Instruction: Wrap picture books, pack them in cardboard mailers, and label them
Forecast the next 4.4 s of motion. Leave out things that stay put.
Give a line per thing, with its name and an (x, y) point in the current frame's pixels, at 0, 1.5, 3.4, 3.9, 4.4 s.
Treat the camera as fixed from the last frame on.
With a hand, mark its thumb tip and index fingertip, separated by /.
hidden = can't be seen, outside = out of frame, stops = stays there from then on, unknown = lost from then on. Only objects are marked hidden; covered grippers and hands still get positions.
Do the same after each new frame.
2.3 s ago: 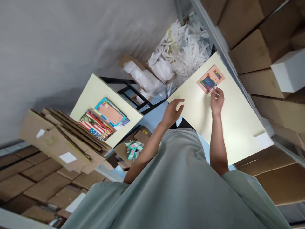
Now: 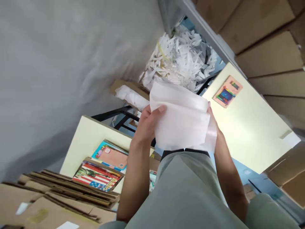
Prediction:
small pink picture book: (227, 92) (227, 92) (221, 90) (251, 119) (236, 122)
white foam wrapping sheet: (181, 119) (267, 142) (231, 128) stops
left hand: (164, 103)/(166, 106) (268, 142)/(255, 134) (215, 89)/(209, 89) (238, 119)/(233, 118) (224, 119)/(223, 119)

